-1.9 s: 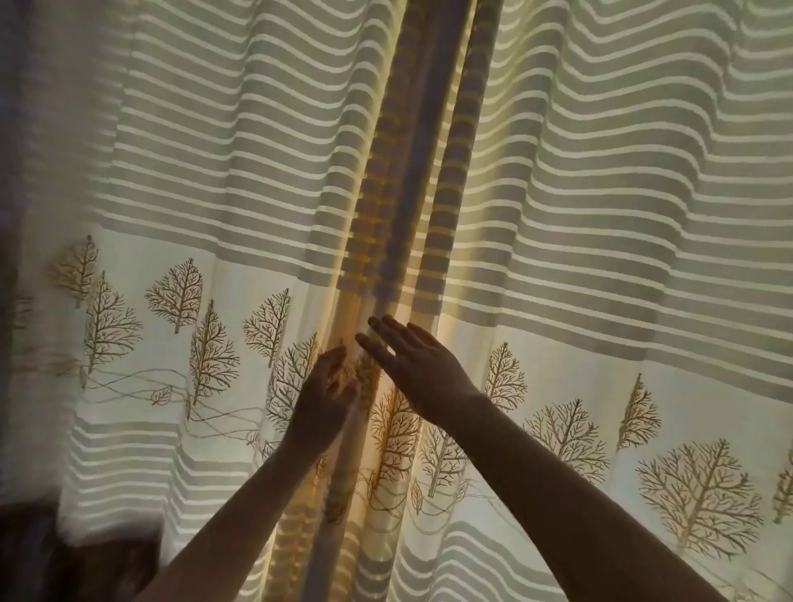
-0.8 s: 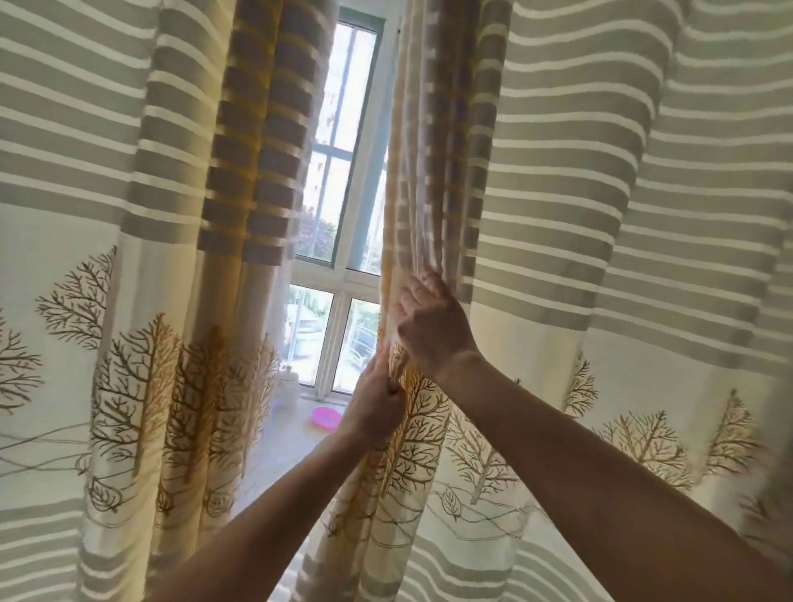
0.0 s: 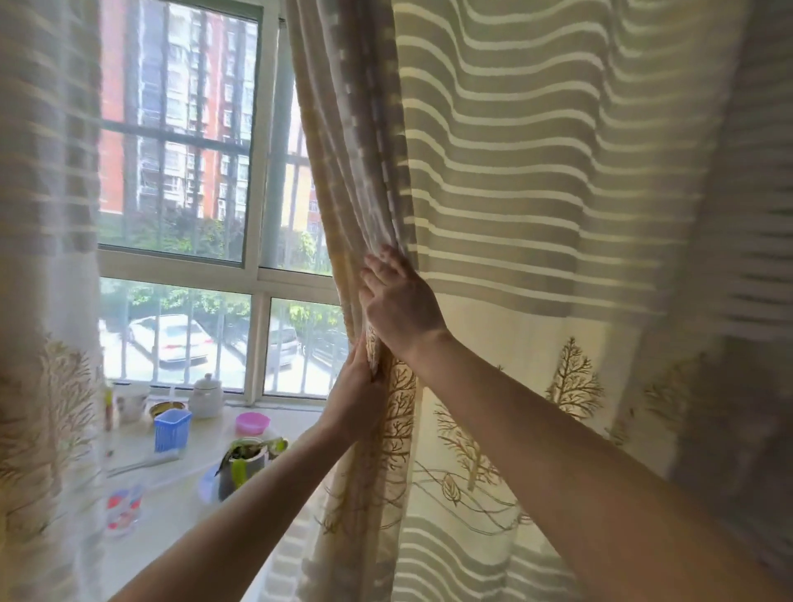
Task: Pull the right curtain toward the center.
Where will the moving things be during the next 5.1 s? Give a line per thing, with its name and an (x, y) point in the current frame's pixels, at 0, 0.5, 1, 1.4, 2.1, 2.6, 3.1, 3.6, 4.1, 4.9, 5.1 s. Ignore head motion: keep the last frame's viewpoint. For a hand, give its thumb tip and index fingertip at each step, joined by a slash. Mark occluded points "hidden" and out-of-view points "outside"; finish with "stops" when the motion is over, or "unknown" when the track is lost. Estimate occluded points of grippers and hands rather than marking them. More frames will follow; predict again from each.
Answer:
striped curtain with tree pattern: (551, 304) (654, 319) (618, 319) (595, 313) (676, 326) (716, 330) (752, 334) (791, 337) outside outside outside
left hand: (379, 370)/(380, 323) (472, 362)/(473, 326) (480, 368)/(492, 336) (465, 357)/(475, 331) (559, 366)/(567, 347) (590, 376)/(591, 341) (656, 386)/(657, 357) (711, 390)/(725, 372) (783, 407)/outside (737, 411)/(735, 408) (726, 410)/(740, 407)
right hand: (378, 309)/(372, 283) (461, 304)/(458, 287) (473, 303)/(472, 293) (455, 297)/(459, 288) (555, 301)/(554, 292) (589, 315)/(582, 310) (678, 324)/(667, 317) (728, 329)/(718, 321) outside/(791, 338) (756, 350)/(759, 339) (740, 350)/(737, 338)

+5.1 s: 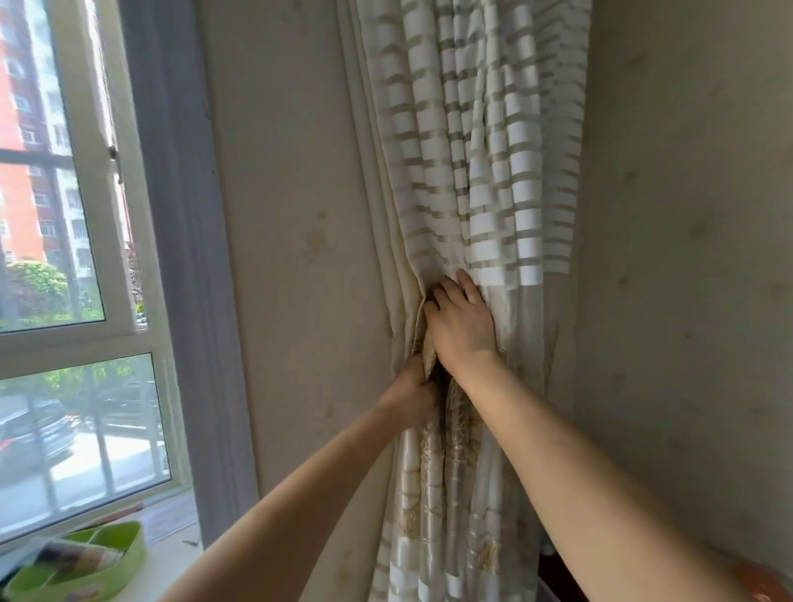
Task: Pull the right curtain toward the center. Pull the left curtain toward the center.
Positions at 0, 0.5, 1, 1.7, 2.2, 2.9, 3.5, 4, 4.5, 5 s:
striped curtain with tree pattern: (477, 285) (450, 296) (406, 303) (332, 314) hidden hidden hidden hidden hidden hidden
left hand: (436, 384)/(447, 374) (390, 403)/(385, 364) (235, 376)/(261, 349) outside unknown
right hand: (431, 309)/(431, 294) (344, 320)/(362, 308) (258, 304)/(260, 284) outside outside unknown

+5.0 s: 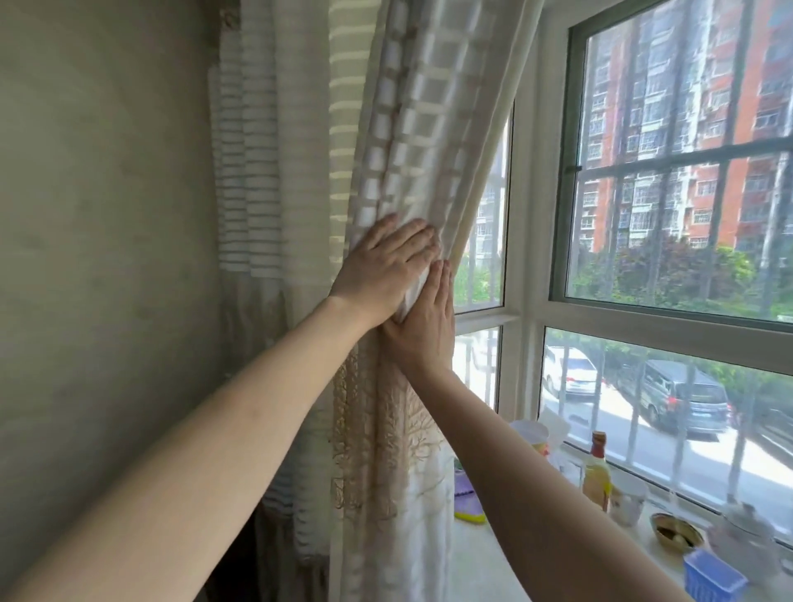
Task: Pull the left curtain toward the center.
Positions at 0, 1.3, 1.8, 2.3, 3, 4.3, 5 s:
striped curtain with tree pattern: (341, 279) (266, 268) (264, 261) (269, 263) (247, 257) (233, 246) (244, 254)
left hand: (415, 264)/(435, 239) (305, 252)/(324, 235) (292, 251)/(310, 237) (288, 248)/(303, 235) (267, 249)/(281, 236) (252, 262)/(263, 244) (269, 282)/(279, 274)
right hand: (372, 301)/(440, 259) (279, 279)/(331, 254) (275, 275)/(318, 249) (276, 272)/(312, 247) (259, 269)/(291, 247) (244, 277)/(269, 257) (260, 303)/(289, 280)

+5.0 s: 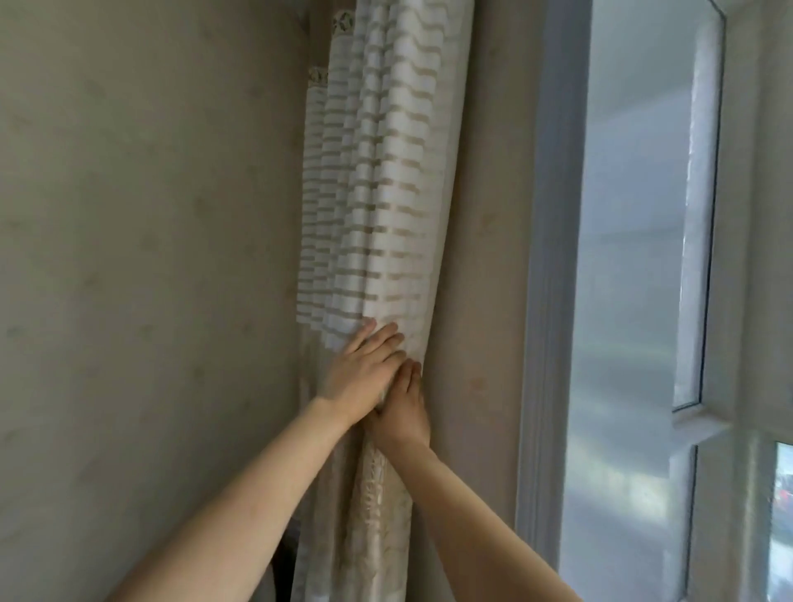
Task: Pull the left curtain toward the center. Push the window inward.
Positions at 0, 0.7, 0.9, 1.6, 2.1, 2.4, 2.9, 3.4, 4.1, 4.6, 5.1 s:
striped curtain with tree pattern: (365, 323) (397, 386) (397, 386) hidden hidden hidden hidden hidden hidden hidden hidden
left hand: (390, 365)/(404, 351) (492, 390)/(507, 363) (615, 399)/(626, 372) unknown
right hand: (368, 396)/(411, 359) (484, 422)/(512, 353) (612, 447)/(638, 364) unknown

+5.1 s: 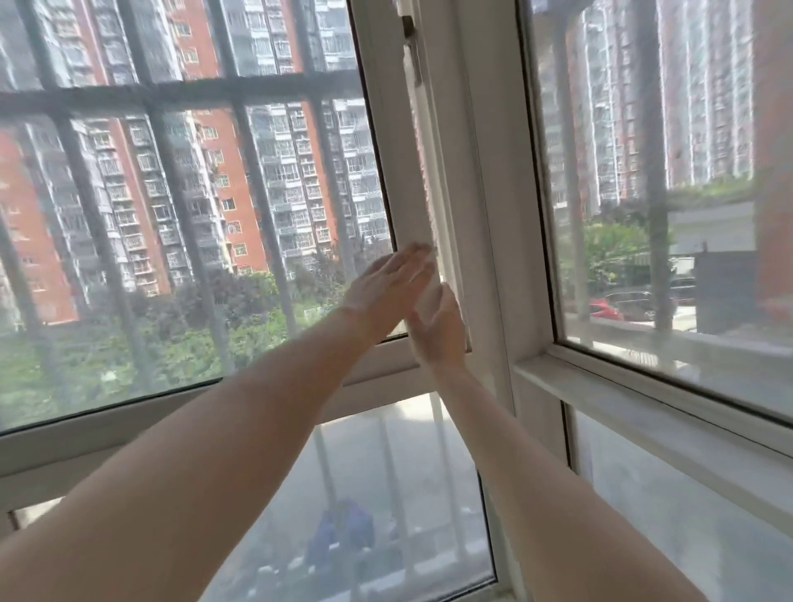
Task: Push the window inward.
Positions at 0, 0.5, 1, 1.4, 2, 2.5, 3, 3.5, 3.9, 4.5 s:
white-framed sliding window sash: (198, 112) (215, 124) (211, 130) (194, 127) (134, 129) (104, 144) (77, 149) (21, 162) outside outside
left hand: (398, 287)/(433, 254) (408, 281)/(442, 261) (404, 276)/(438, 262) (390, 279)/(424, 265) (348, 289)/(382, 274) (335, 290)/(368, 279) (315, 292)/(347, 282) (279, 303)/(314, 290) (241, 315)/(271, 301) (159, 331)/(189, 317)
right hand: (403, 300)/(437, 284) (409, 298)/(436, 289) (405, 301)/(434, 290) (390, 305)/(420, 293) (351, 313)/(384, 300) (333, 317)/(366, 307) (314, 322)/(349, 310) (278, 329)/(317, 318) (237, 339)/(274, 330) (155, 357)/(196, 353)

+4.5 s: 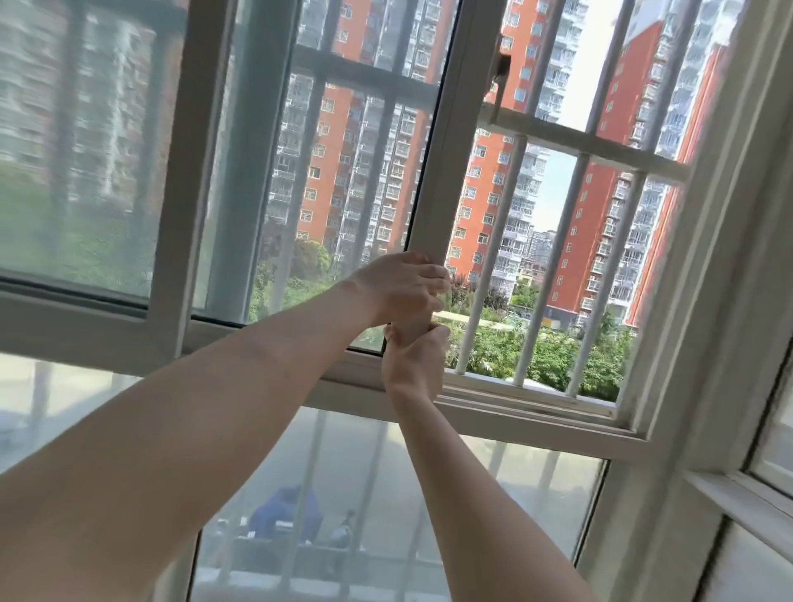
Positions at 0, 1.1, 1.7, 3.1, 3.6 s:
white-framed sliding window sash: (242, 87) (68, 82) outside outside outside
left hand: (416, 304)/(437, 302) (316, 276)/(337, 279) (263, 261)/(296, 266) (201, 238)/(263, 244) (122, 189)/(216, 171)
right hand: (394, 321)/(422, 332) (294, 303)/(336, 306) (243, 292)/(292, 296) (221, 278)/(261, 269) (192, 243)/(253, 218)

